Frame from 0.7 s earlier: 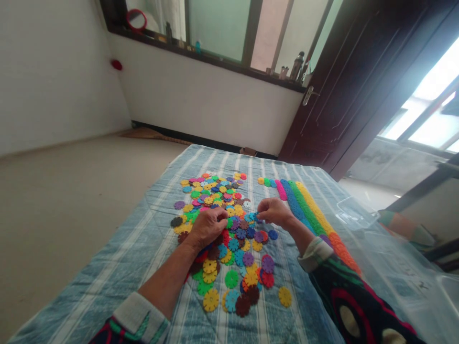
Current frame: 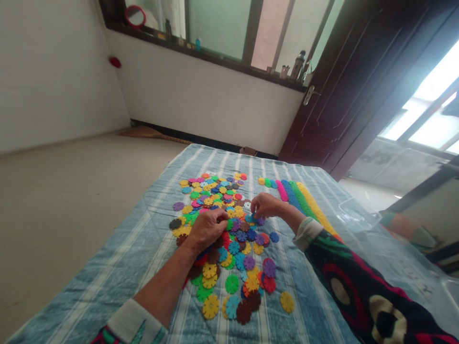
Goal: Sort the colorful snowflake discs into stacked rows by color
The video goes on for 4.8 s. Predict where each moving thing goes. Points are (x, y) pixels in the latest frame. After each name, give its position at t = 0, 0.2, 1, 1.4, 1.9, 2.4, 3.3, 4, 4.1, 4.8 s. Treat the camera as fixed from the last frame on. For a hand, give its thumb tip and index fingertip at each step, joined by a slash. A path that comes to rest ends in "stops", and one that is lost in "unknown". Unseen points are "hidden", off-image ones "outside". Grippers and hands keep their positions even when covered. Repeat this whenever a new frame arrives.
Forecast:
light blue snowflake disc: (252, 218) (255, 216) (269, 190) (274, 182) stops

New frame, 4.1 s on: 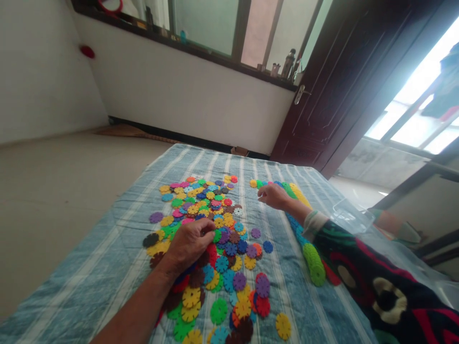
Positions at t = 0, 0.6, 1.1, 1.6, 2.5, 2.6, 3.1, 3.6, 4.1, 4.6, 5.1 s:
light blue snowflake disc: hidden (238, 227) (252, 204) (268, 189) (268, 188) (267, 189) (268, 190) (268, 190) (268, 190) hidden hidden
light blue snowflake disc: hidden hidden hidden hidden hidden hidden hidden (245, 238) (244, 239) (270, 191) (269, 190)
right hand: (260, 200)/(258, 199) (238, 232)/(236, 224) (254, 204)/(253, 204) (272, 188)/(268, 188) (273, 189)/(268, 188) (274, 189)/(268, 188) (253, 225)/(249, 226) (251, 240)/(244, 235) (249, 238)/(244, 234) (274, 192)/(271, 194) (268, 188)/(271, 189)

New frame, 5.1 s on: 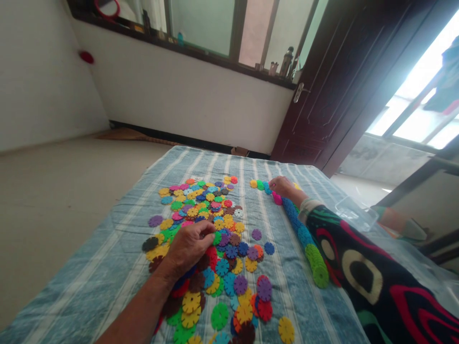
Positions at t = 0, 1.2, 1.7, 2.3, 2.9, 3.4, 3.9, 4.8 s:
light blue snowflake disc: (229, 283) (229, 283) (229, 283) (232, 285) (232, 289) (241, 237) (271, 185) (270, 191)
right hand: (269, 188)/(272, 189) (262, 202)/(259, 198) (235, 281)/(237, 278) (231, 304)/(234, 284) (236, 301)/(238, 289) (242, 234)/(240, 235) (275, 189)/(273, 192) (272, 192)/(271, 189)

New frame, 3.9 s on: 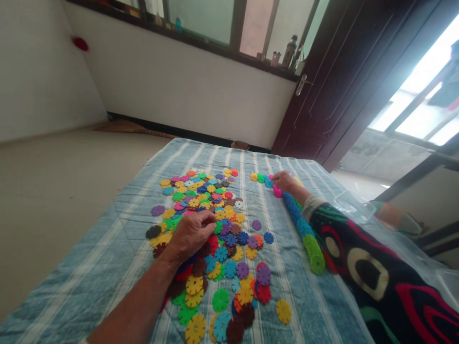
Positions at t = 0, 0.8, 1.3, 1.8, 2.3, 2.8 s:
light blue snowflake disc: (271, 178) (269, 184) stops

